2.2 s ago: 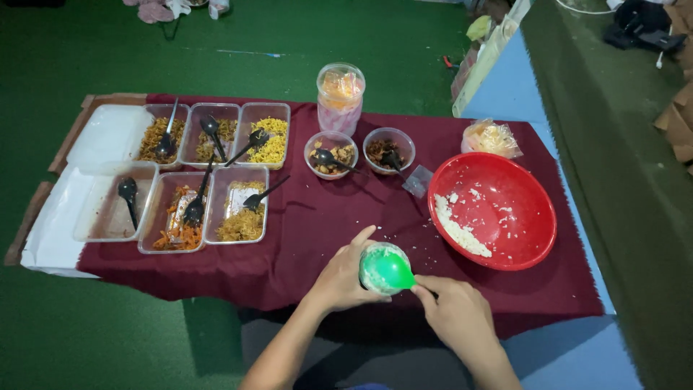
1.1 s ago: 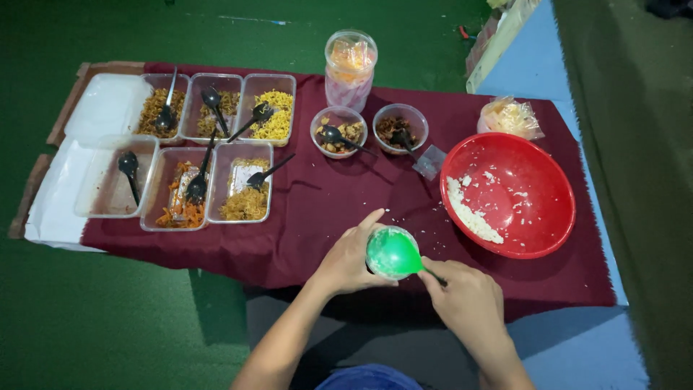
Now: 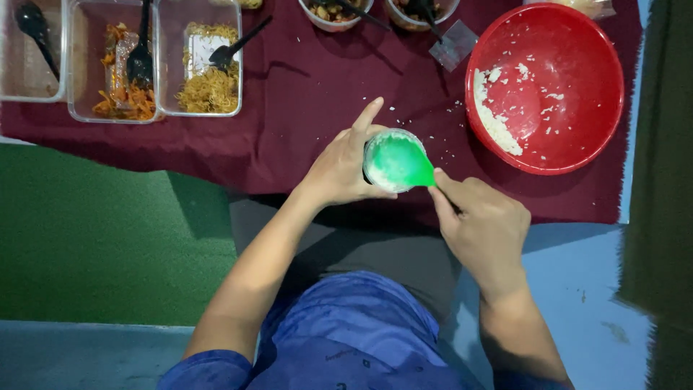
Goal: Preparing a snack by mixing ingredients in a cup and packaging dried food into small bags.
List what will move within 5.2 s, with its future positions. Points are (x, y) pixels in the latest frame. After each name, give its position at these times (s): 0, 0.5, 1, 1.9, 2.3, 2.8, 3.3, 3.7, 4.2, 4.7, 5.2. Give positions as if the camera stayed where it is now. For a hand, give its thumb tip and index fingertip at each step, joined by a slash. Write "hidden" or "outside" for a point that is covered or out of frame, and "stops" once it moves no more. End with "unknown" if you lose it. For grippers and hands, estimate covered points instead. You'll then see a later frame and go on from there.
clear plastic cup of rice: (393, 161) (393, 160) (393, 160) (392, 161) (394, 161) (393, 160) (393, 161) (393, 161) (392, 161) (381, 141) (390, 162)
green plastic rice spoon: (416, 168) (417, 167) (420, 173) (413, 166) (417, 171) (422, 175) (420, 171) (420, 169) (422, 164) (436, 153) (415, 170)
left hand: (393, 202)/(376, 101) (391, 201)/(374, 101) (392, 200)/(375, 102) (393, 200)/(372, 99) (391, 200)/(375, 102) (394, 197)/(378, 102) (394, 197)/(376, 101) (393, 198)/(378, 101) (391, 198)/(376, 101) (384, 180)/(370, 95) (394, 194)/(377, 101)
right hand: (435, 184)/(435, 176) (434, 183)/(432, 176) (443, 187)/(443, 187) (418, 180)/(425, 180) (428, 185)/(434, 184) (437, 190)/(436, 187) (437, 192)/(434, 189) (439, 187)/(436, 185) (446, 183)/(438, 182) (456, 180)/(458, 161) (436, 183)/(434, 173)

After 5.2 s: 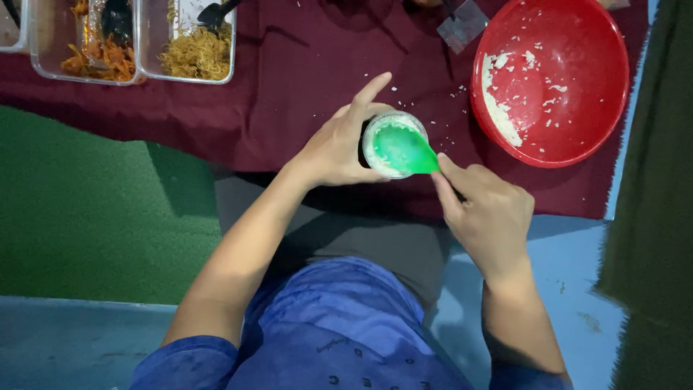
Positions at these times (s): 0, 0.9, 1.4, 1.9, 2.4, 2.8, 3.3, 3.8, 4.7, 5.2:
green plastic rice spoon: (419, 155) (417, 151) (423, 146) (467, 127) (553, 116) (482, 134) (442, 154) (433, 152) (421, 154) (529, 110)
right hand: (439, 170)/(439, 160) (437, 169)/(439, 157) (440, 167)/(444, 151) (477, 153)/(476, 143) (552, 144)/(559, 141) (495, 163)/(495, 153) (454, 170)/(446, 163) (443, 168)/(438, 160) (434, 172)/(434, 163) (544, 145)/(545, 134)

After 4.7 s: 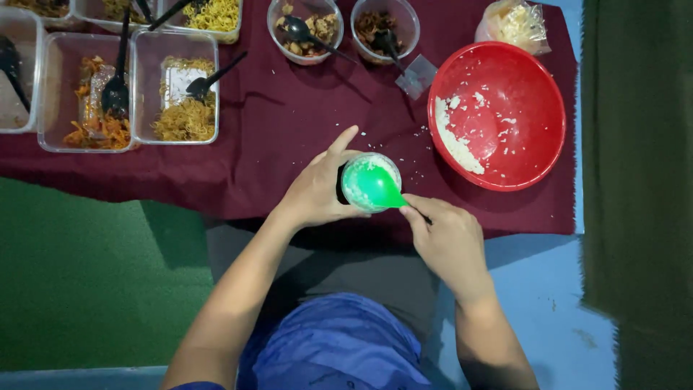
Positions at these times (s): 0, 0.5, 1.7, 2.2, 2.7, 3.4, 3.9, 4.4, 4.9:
clear plastic cup of rice: (370, 182) (369, 183) (406, 164) (461, 151) (452, 149) stops
green plastic rice spoon: (387, 192) (474, 146) (549, 170) stops
red plastic bowl: (497, 116) (497, 116) (515, 122) (555, 132) stops
clear rectangular tub of brown dried noodles: (38, 9) (38, 9) (38, 9) (38, 9) (38, 9) (38, 9) (38, 9) (38, 9) outside
left hand: (367, 218)/(351, 126) (363, 218)/(350, 128) (410, 199)/(409, 109) (461, 186)/(474, 104) (332, 202)/(329, 199) (75, 152)/(66, 168) (26, 140)/(28, 154) outside outside
right hand: (401, 207)/(401, 198) (495, 174)/(494, 165) (550, 173)/(548, 172) (592, 190)/(581, 189) (469, 223)/(465, 218) (356, 229)/(355, 223) (351, 231)/(348, 219) (347, 208)/(344, 188) (249, 94)/(243, 54)

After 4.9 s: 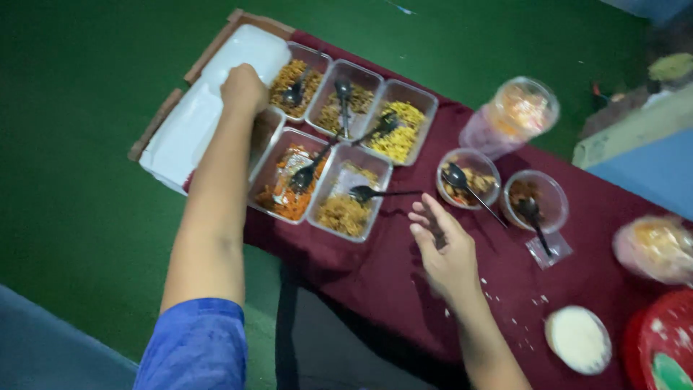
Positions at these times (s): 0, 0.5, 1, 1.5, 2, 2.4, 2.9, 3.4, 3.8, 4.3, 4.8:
clear rectangular tub of brown dried noodles: (295, 82) (294, 76) (289, 68) (427, 288) (452, 300) stops
small clear zip bag: hidden hidden hidden hidden hidden hidden hidden hidden (629, 320) (498, 382) outside
left hand: (255, 90)/(250, 82) (254, 71)/(258, 76) (241, 66)/(245, 67) (408, 248)/(410, 248) (457, 247)/(458, 244) (507, 143)/(516, 141) (523, 155)/(541, 135) (503, 312)/(511, 301) (558, 351)/(568, 304) outside outside
right hand: (417, 228)/(424, 196) (388, 194)/(396, 165) (405, 227)/(416, 196) (503, 349)/(504, 322) (526, 354)/(540, 336) (598, 331)/(607, 317) (675, 318)/(682, 308) (658, 267)/(661, 263) (668, 335)/(660, 330) (534, 378)/(529, 374) outside

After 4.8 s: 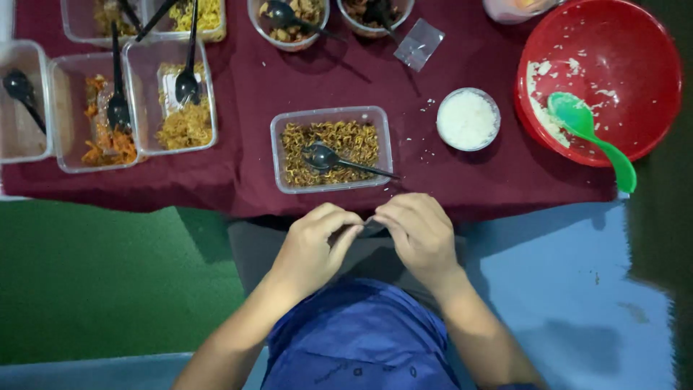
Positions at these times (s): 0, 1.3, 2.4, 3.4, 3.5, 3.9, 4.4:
black plastic spork: (338, 161) (338, 161) (338, 161) (365, 152) (373, 151) (385, 149) (371, 152)
small clear zip bag: (368, 223) (349, 228) (317, 210) (291, 158) (287, 158) (286, 154) (279, 150)
left hand: (359, 226)/(364, 223) (336, 231)/(344, 233) (317, 224)/(312, 222) (281, 165)/(282, 164) (280, 165)/(282, 163) (279, 164)/(279, 163) (282, 160)/(281, 157)
right hand: (374, 210)/(374, 212) (364, 220)/(359, 217) (386, 178)/(405, 162) (389, 152)/(379, 152) (404, 152)/(395, 150) (417, 143)/(405, 145) (406, 146)/(396, 139)

